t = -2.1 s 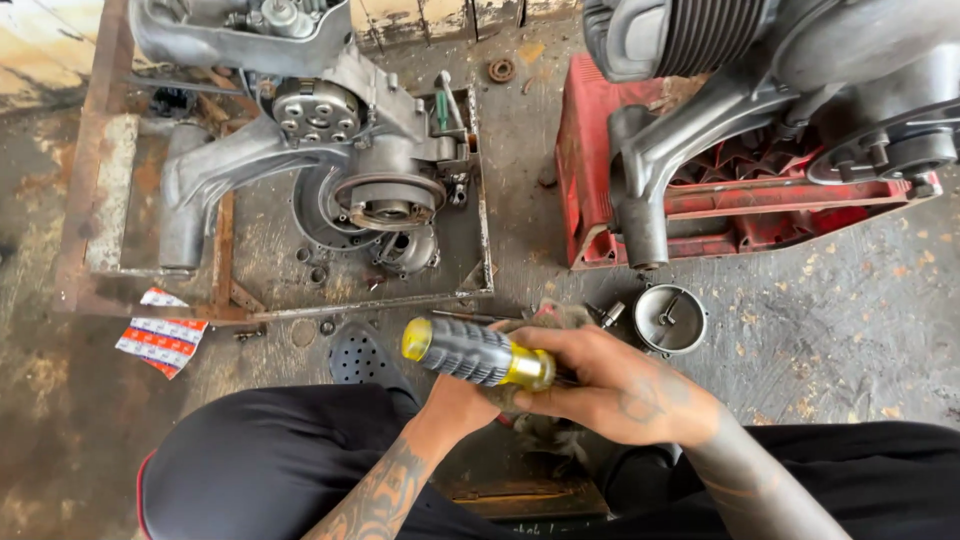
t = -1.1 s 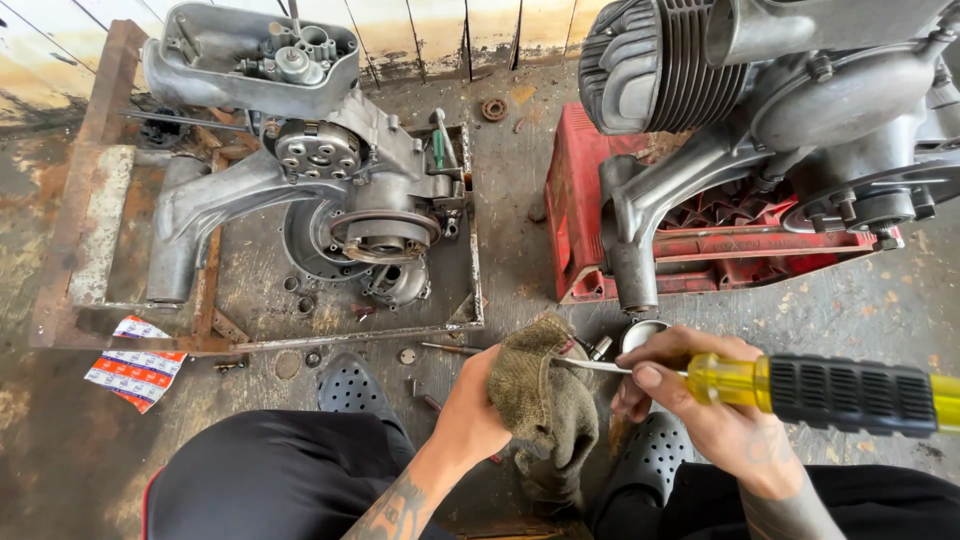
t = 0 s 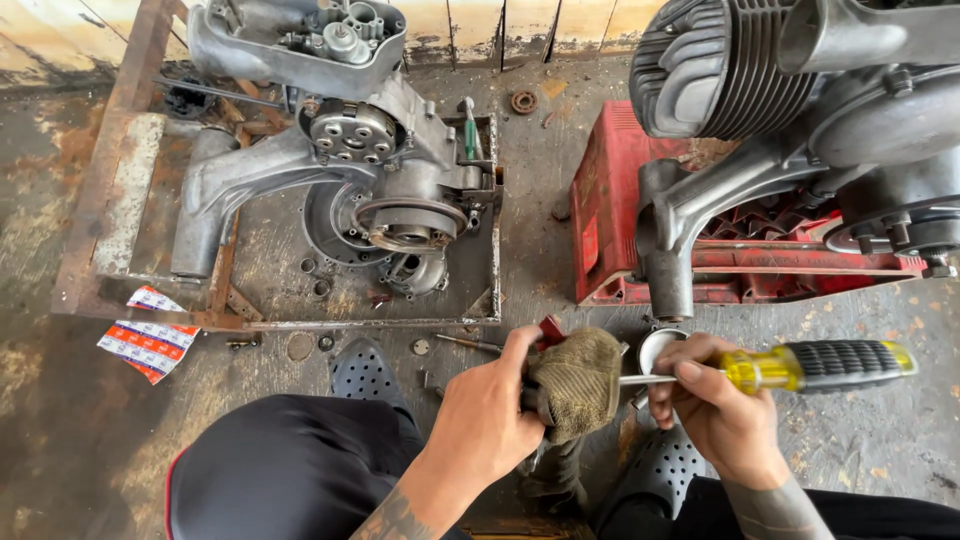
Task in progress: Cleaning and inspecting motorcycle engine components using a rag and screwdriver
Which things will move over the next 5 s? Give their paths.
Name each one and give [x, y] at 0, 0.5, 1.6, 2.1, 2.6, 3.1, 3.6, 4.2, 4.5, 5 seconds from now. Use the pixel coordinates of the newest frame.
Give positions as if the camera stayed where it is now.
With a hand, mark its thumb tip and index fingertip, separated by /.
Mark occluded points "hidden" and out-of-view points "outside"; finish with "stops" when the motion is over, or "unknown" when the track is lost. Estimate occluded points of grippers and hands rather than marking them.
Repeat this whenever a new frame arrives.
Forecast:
yellow and black screwdriver: [783, 368] [737, 457] [738, 462] [710, 445] [713, 469] [682, 347] [683, 399] [687, 378] [667, 357] [653, 332]
olive rag with red label: [576, 387] [567, 418] [556, 426] [542, 427] [546, 435] [545, 388] [530, 403] [538, 382] [546, 383] [570, 392]
metal kickstart gear shaft: [530, 393] [530, 423] [515, 433] [506, 439] [507, 442] [512, 403] [503, 406] [506, 397] [515, 402] [533, 411]
left hand: [535, 412]/[538, 330] [527, 436]/[528, 397] [501, 448]/[503, 391] [497, 452]/[494, 410] [492, 458]/[496, 425] [516, 408]/[493, 364] [472, 416]/[475, 365] [500, 407]/[479, 363] [512, 423]/[500, 372] [530, 432]/[524, 381]
right hand: [683, 371]/[669, 372] [615, 446]/[606, 429] [608, 463]/[603, 455] [591, 455]/[584, 442] [588, 464]/[587, 449] [604, 362]/[596, 363] [582, 415]/[567, 403] [597, 376]/[585, 370] [601, 365]/[586, 365] [606, 365]/[590, 357]

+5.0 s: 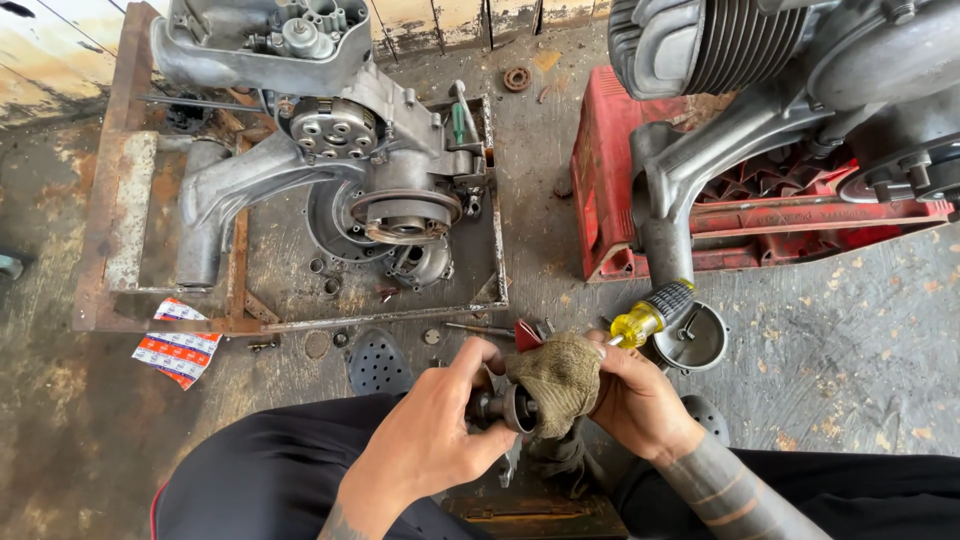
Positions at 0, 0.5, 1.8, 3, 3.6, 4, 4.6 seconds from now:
yellow and black screwdriver: [648, 316] [708, 380] [692, 389] [652, 408] [666, 336] [660, 353] [659, 338]
olive rag with red label: [558, 384] [537, 392] [547, 382] [533, 378] [558, 387] [569, 385] [560, 378]
metal kickstart gear shaft: [513, 408] [484, 397] [506, 387] [501, 364] [508, 377] [518, 372] [520, 377]
left hand: [510, 429]/[503, 378] [494, 421]/[472, 379] [520, 410]/[497, 387] [498, 374]/[483, 348] [516, 398]/[489, 382] [507, 397]/[503, 364] [516, 401]/[499, 383]
right hand: [600, 353]/[584, 346] [591, 400]/[587, 397] [577, 389]/[574, 382] [555, 382]/[553, 368] [580, 367]/[578, 360] [594, 365]/[566, 346] [586, 362]/[578, 358]

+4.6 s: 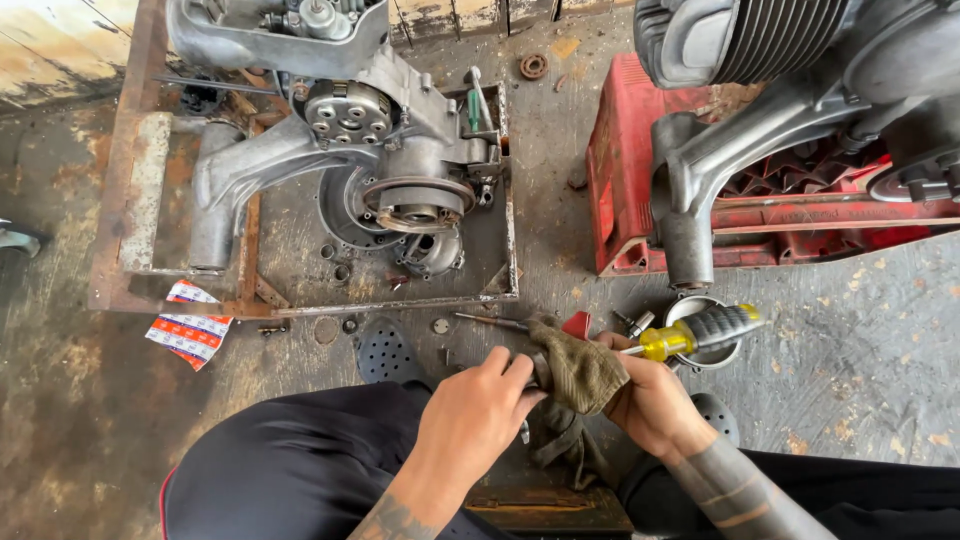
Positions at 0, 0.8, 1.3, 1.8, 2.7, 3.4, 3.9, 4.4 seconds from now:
yellow and black screwdriver: [682, 337] [740, 334] [804, 402] [817, 452] [794, 458] [699, 352] [719, 368] [732, 405]
olive rag with red label: [578, 375] [619, 399] [622, 426] [611, 432] [604, 423] [592, 409] [581, 400] [578, 392]
metal kickstart gear shaft: [537, 372] [513, 398] [515, 427] [524, 426] [538, 421] [539, 405] [537, 384] [539, 379]
left hand: [532, 396]/[516, 378] [531, 429]/[516, 391] [526, 463]/[521, 411] [532, 455]/[521, 413] [535, 460]/[542, 420] [550, 438]/[531, 391] [536, 414]/[520, 369] [544, 405]/[521, 369]
right hand: [605, 359]/[597, 355] [647, 369]/[640, 376] [703, 379]/[709, 388] [617, 447]/[636, 456] [626, 457]/[625, 447] [604, 393]/[593, 388] [595, 391]/[596, 398] [593, 394]/[597, 397]

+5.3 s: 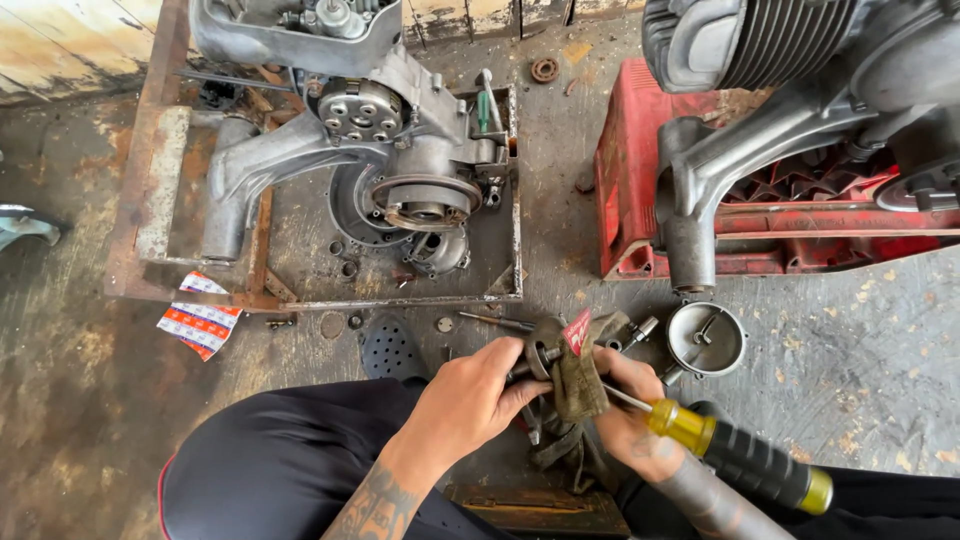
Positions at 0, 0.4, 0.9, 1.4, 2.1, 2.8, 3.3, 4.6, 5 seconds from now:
yellow and black screwdriver: [705, 435] [694, 348] [726, 372] [747, 373] [755, 391] [745, 355] [727, 350] [720, 416] [806, 386]
olive rag with red label: [576, 384] [592, 394] [589, 382] [599, 377] [602, 418] [594, 396] [590, 373] [624, 353] [617, 383]
metal kickstart gear shaft: [537, 360] [541, 372] [546, 368] [552, 392] [548, 437] [557, 431] [549, 389] [553, 398] [529, 396]
left hand: [544, 390]/[518, 364] [548, 400]/[528, 362] [552, 398]/[526, 368] [553, 423]/[534, 386] [540, 434]/[550, 457] [556, 447]/[546, 454] [559, 419]/[537, 387] [556, 423]/[530, 388] [551, 416]/[524, 371]
right hand: [580, 390]/[573, 378] [595, 372]/[584, 363] [591, 370]/[595, 375] [604, 391]/[611, 389] [628, 408]/[617, 429] [594, 397]/[612, 414] [593, 372]/[603, 390] [685, 309]/[672, 306] [648, 347]/[642, 354]

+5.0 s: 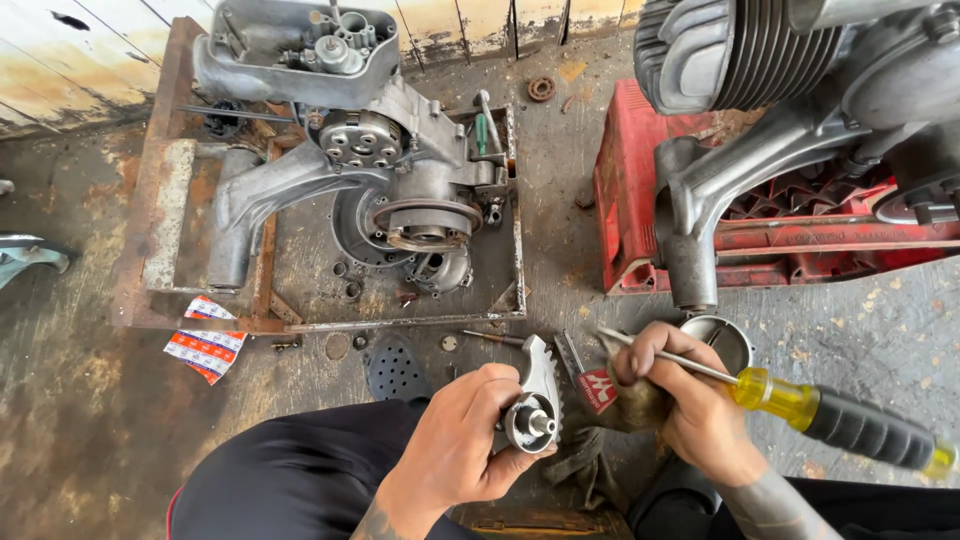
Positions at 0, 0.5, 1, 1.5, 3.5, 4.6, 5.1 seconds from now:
yellow and black screwdriver: [807, 407] [817, 465] [793, 489] [781, 461] [576, 405] [576, 440] [576, 440]
olive rag with red label: [618, 408] [563, 453] [563, 453] [563, 453] [440, 347] hidden [471, 337]
metal kickstart gear shaft: [531, 422] [525, 433] [538, 456] [543, 458] [343, 331] hidden [404, 372]
left hand: [554, 441]/[525, 397] [531, 439]/[507, 398] [517, 429]/[516, 418] [531, 439]/[530, 418] [369, 336]/[365, 315] unknown
right hand: [648, 368]/[643, 375] [653, 448]/[643, 429] [613, 466]/[616, 455] [606, 453]/[615, 447] [620, 427]/[624, 424] [595, 501]/[598, 509] [563, 514]/[553, 508]

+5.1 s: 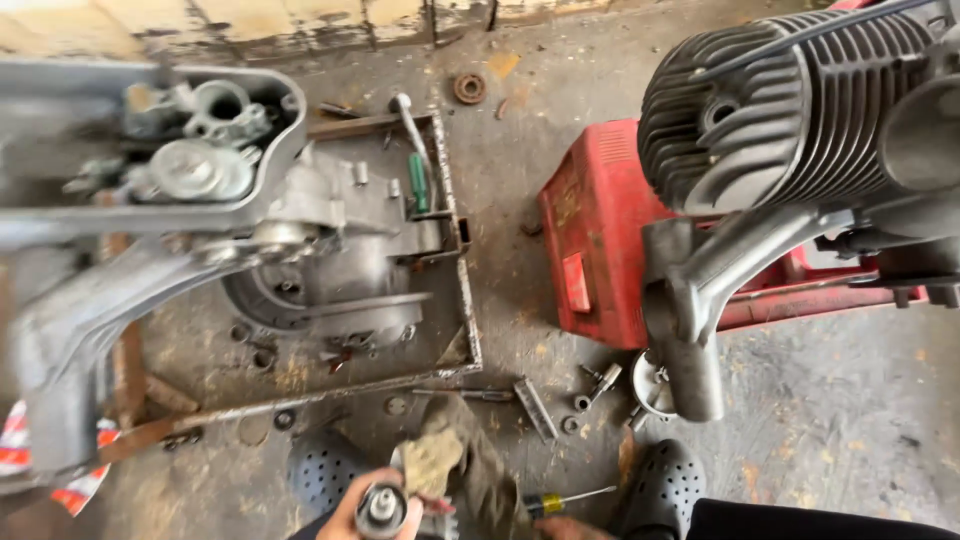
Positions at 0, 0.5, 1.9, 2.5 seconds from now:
olive rag with red label: [458, 462] outside outside outside
metal kickstart gear shaft: [381, 509] outside outside outside
left hand: [415, 512]/[399, 484] outside outside outside
right hand: outside [607, 460]/[579, 409] outside/[688, 515] outside

